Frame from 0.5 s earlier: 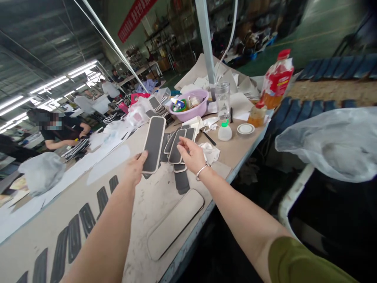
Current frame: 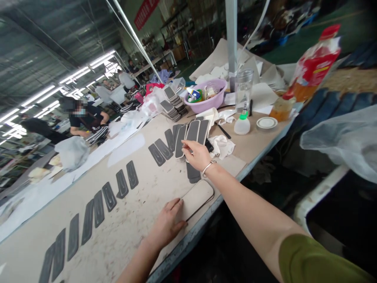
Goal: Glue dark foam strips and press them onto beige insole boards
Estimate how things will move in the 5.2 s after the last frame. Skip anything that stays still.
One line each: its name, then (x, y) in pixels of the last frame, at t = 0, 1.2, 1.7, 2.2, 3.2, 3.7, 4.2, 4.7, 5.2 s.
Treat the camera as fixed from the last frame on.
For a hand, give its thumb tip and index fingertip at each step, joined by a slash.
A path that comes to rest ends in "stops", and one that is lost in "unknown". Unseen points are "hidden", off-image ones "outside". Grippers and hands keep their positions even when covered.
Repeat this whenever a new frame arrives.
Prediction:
dark foam strip: (132, 175) hidden hidden hidden (146, 208) stops
beige insole board: (187, 206) hidden hidden (156, 209) stops

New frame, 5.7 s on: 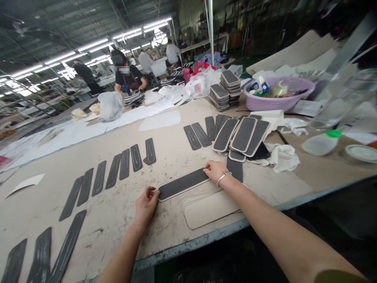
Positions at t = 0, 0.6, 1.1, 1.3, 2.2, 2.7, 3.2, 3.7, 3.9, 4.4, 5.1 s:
dark foam strip: (183, 184) (182, 183) (181, 184) (181, 183) (185, 182) (180, 183) (190, 183) (226, 139) (239, 134) stops
beige insole board: (184, 190) (184, 190) (184, 190) (184, 190) (184, 190) (185, 188) (196, 188) (229, 142) (239, 135) stops
beige insole board: (213, 208) (213, 208) (213, 208) (213, 208) (213, 208) (213, 208) (213, 208) (213, 208) (213, 208) (225, 203) (200, 184)
left hand: (158, 192)/(155, 191) (161, 202)/(163, 200) (163, 202)/(163, 200) (158, 199)/(159, 197) (168, 198)/(168, 187) (170, 190)/(166, 189) (180, 188)/(180, 190) (229, 145)/(222, 144) (236, 138)/(226, 133) (220, 226)/(222, 198) (188, 195)/(188, 180)
right hand: (205, 169)/(206, 169) (206, 167)/(209, 163) (191, 202)/(191, 180) (199, 195)/(200, 173) (198, 194)/(199, 174) (205, 177)/(206, 161) (223, 155)/(221, 159) (282, 128)/(275, 124) (285, 130)/(283, 124) (248, 145)/(248, 136) (214, 176)/(207, 168)

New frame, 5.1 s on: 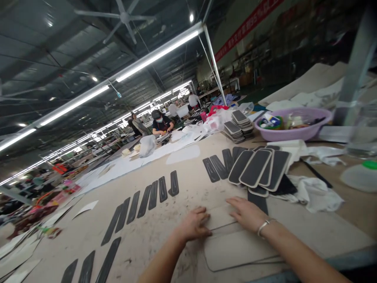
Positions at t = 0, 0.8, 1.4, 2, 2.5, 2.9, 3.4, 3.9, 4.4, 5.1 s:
dark foam strip: (174, 182) (175, 180) (184, 202) (201, 217) (209, 218) (212, 218) (211, 218) stops
beige insole board: (219, 218) (211, 223) stops
left hand: (208, 230)/(208, 213) (179, 192)/(178, 195) (170, 209)/(169, 205) (177, 219)/(177, 216) (188, 219)/(185, 220) (189, 220)/(184, 222) (186, 220)/(183, 220) (187, 220)/(184, 221) (187, 220)/(184, 222) (183, 222)/(183, 221)
right hand: (233, 210)/(226, 201) (233, 221)/(229, 211) (226, 198)/(225, 192) (233, 203)/(229, 198) (233, 205)/(235, 202) (233, 206)/(235, 205) (233, 205)/(235, 205) (234, 206)/(235, 204) stops

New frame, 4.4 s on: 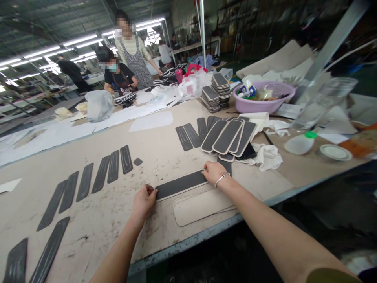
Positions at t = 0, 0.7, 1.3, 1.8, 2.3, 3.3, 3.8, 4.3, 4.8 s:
dark foam strip: (181, 185) (180, 184) (184, 182) (176, 185) (181, 181) (176, 185) (209, 141) (224, 135) (224, 135)
beige insole board: (182, 191) (182, 191) (182, 191) (182, 191) (182, 191) (182, 190) (213, 143) (224, 136) (224, 136)
beige insole board: (204, 206) (204, 206) (204, 206) (204, 206) (204, 206) (204, 206) (204, 206) (209, 200) (210, 199)
left hand: (156, 190)/(153, 192) (152, 192)/(152, 191) (175, 199)/(174, 182) (167, 199)/(164, 182) (165, 198)/(163, 182) (165, 192)/(165, 191) (209, 149)/(205, 149) (209, 209)/(208, 190) (201, 215)/(205, 196)
right hand: (204, 172)/(205, 170) (204, 172)/(205, 169) (203, 172)/(204, 170) (190, 179)/(191, 166) (195, 191)/(199, 171) (206, 161)/(212, 171) (264, 127)/(255, 126) (244, 139)/(241, 136) (223, 152)/(219, 147)

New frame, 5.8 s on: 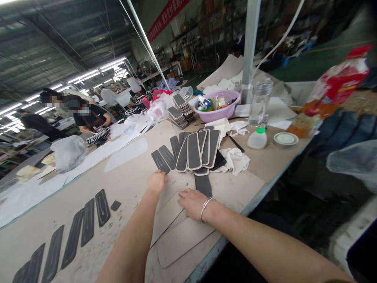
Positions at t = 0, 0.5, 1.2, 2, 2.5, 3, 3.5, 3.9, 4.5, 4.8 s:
dark foam strip: (160, 162) (157, 164) (147, 213) (163, 222) (165, 219) (165, 220) (166, 219) (165, 220) stops
left hand: (166, 175)/(166, 177) (154, 178)/(155, 178) (108, 257)/(109, 250) (135, 247)/(134, 258) (135, 248)/(135, 258) (136, 247)/(134, 259) (136, 248)/(134, 260) (127, 258)/(130, 253) (136, 263)/(139, 255) (137, 263)/(140, 255)
right hand: (186, 214)/(183, 208) (180, 198)/(178, 193) (178, 185)/(177, 186) (183, 199)/(184, 194) (183, 200)/(185, 195) (183, 200)/(184, 196) (184, 200)/(184, 196) (183, 201)/(184, 197) (182, 201)/(183, 197) (179, 198)/(183, 192)

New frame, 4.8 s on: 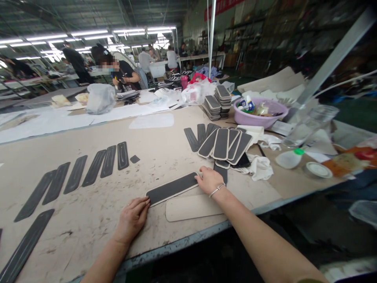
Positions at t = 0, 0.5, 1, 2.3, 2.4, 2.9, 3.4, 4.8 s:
dark foam strip: (172, 189) (171, 189) (171, 189) (175, 186) (176, 186) (185, 175) (228, 144) (223, 142)
beige insole board: (173, 195) (173, 195) (173, 195) (180, 188) (182, 189) (191, 179) (233, 145) (223, 143)
beige insole board: (195, 207) (195, 207) (195, 207) (195, 207) (195, 207) (195, 207) (195, 207) (177, 183)
left hand: (148, 206)/(151, 203) (150, 206)/(152, 204) (190, 193)/(187, 178) (165, 188)/(161, 189) (166, 186)/(162, 186) (171, 178)/(173, 178) (219, 146)/(211, 144) (189, 158)/(183, 155)
right hand: (197, 176)/(201, 172) (180, 199)/(182, 180) (188, 195)/(190, 176) (198, 172)/(202, 160) (201, 169)/(201, 163) (220, 157)/(220, 162) (256, 145)/(251, 143) (198, 176)/(196, 171)

